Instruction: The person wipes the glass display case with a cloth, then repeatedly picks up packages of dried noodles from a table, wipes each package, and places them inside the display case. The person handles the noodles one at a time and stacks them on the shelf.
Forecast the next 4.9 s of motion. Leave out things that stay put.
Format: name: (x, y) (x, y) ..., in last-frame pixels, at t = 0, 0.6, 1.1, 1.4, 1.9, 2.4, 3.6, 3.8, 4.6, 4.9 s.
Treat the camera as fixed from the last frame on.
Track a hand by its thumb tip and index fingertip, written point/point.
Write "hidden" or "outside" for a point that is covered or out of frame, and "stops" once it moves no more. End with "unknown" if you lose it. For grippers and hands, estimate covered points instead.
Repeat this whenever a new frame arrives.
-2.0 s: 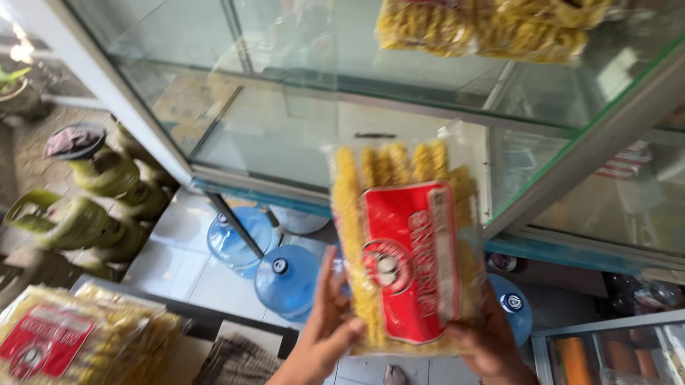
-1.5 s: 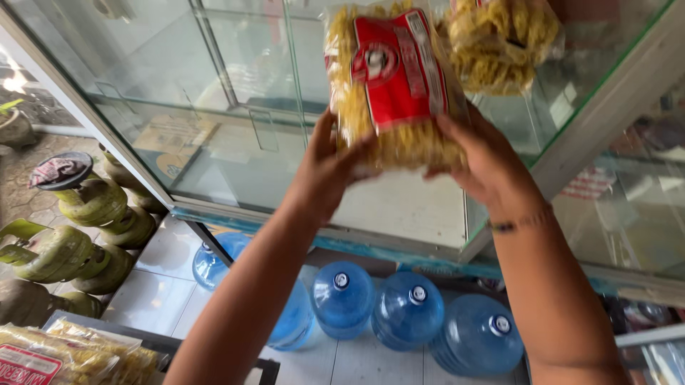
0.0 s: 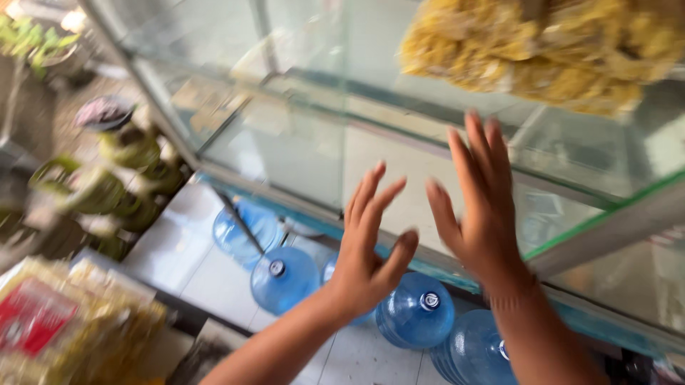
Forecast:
red-label dried noodle pack: (37, 318) (37, 318) (37, 318) (37, 318) (24, 301) (31, 295) (119, 306) (172, 283) (265, 311) (264, 303)
gray checked cloth: (209, 360) (209, 360) (203, 371) (212, 347) (123, 263) (118, 272) (233, 262) (180, 300) (254, 231) (262, 232)
left hand: (407, 234)/(394, 183) outside outside outside outside outside (72, 363)/(79, 309) (158, 360)/(145, 301) (250, 365)/(237, 299) (246, 360)/(236, 294)
right hand: (434, 185)/(455, 138) (283, 351)/(273, 327) outside/(183, 370) (199, 354)/(190, 334) (88, 266)/(87, 250) (64, 274)/(76, 269) (201, 290)/(208, 259) (191, 331)/(167, 296) (241, 273)/(224, 242) (257, 275)/(239, 243)

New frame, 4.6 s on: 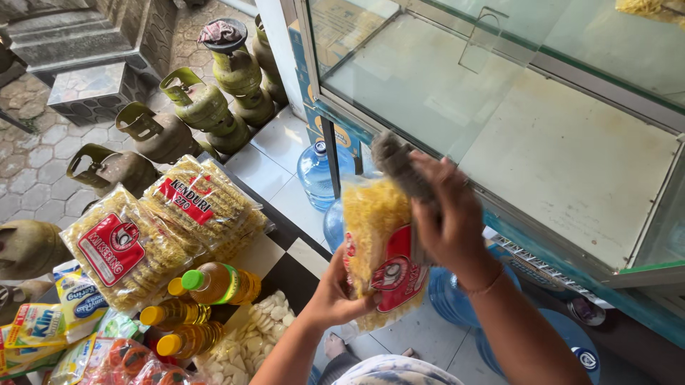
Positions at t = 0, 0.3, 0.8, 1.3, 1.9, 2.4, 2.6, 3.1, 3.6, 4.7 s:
red-label dried noodle pack: (385, 255) (388, 247) (387, 239) (359, 221) (405, 255) (424, 246) (442, 236) (427, 284) (413, 282) (424, 291)
gray checked cloth: (405, 173) (409, 176) (414, 201) (413, 272) (440, 228) (511, 307) (528, 295) (484, 269) (459, 286) (424, 300)
left hand: (378, 298)/(364, 237) (380, 293)/(366, 232) (380, 270)/(364, 222) (364, 252)/(342, 226) (417, 287)/(392, 244) (413, 273)/(388, 228) (423, 271)/(385, 227) (402, 290)/(433, 248) (389, 268)/(428, 247) (424, 332)/(412, 289)
right hand: (407, 209)/(399, 174) (413, 215)/(407, 179) (430, 242)/(421, 210) (433, 309)/(418, 281) (452, 259)/(448, 225) (488, 293)/(466, 251) (486, 311)/(489, 255) (470, 306)/(471, 265) (459, 317)/(463, 266) (428, 310)/(409, 290)

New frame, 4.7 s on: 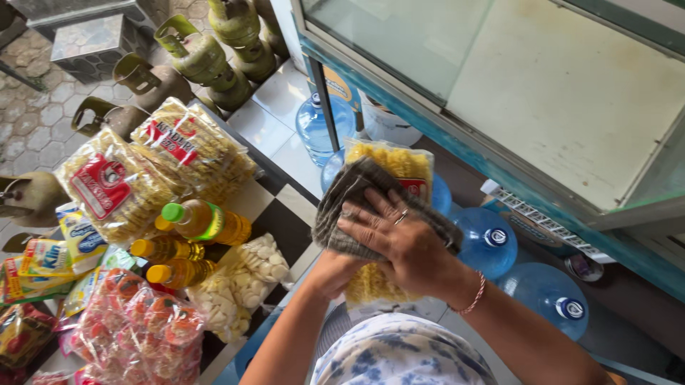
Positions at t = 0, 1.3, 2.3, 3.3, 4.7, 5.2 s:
red-label dried noodle pack: (387, 219) (312, 190) (212, 165) outside outside hidden
gray checked cloth: (369, 212) (368, 134) (256, 226) stops
left hand: (381, 253)/(379, 220) (300, 208)/(305, 169) (194, 190)/(189, 163) (585, 95)/outside outside (470, 108)/(447, 39)
right hand: (382, 230)/(359, 206) (365, 135)/(370, 115) (293, 192)/(282, 183) outside outside (501, 126)/(523, 92)

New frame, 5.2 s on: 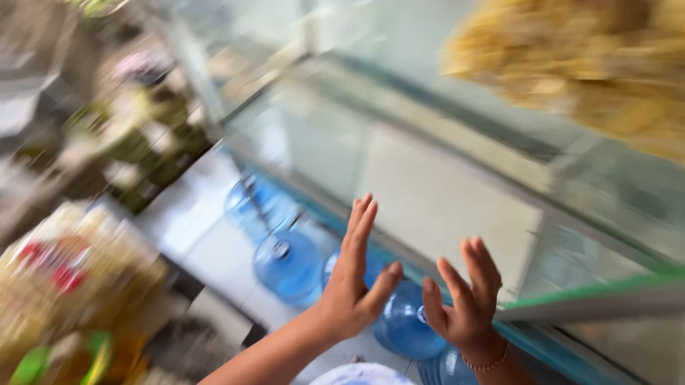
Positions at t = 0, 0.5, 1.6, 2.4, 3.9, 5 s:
red-label dried noodle pack: outside outside outside outside (190, 316) (183, 289)
gray checked cloth: (190, 351) (190, 351) (2, 283) outside (263, 236) (272, 289)
left hand: (395, 268)/(370, 205) (210, 359)/(182, 336) outside outside (240, 356)/(243, 290) (215, 301)/(223, 276)
right hand: (427, 276)/(440, 253) (248, 338)/(232, 319) (22, 279)/(22, 256) outside (279, 276)/(275, 241) (289, 318)/(281, 295)

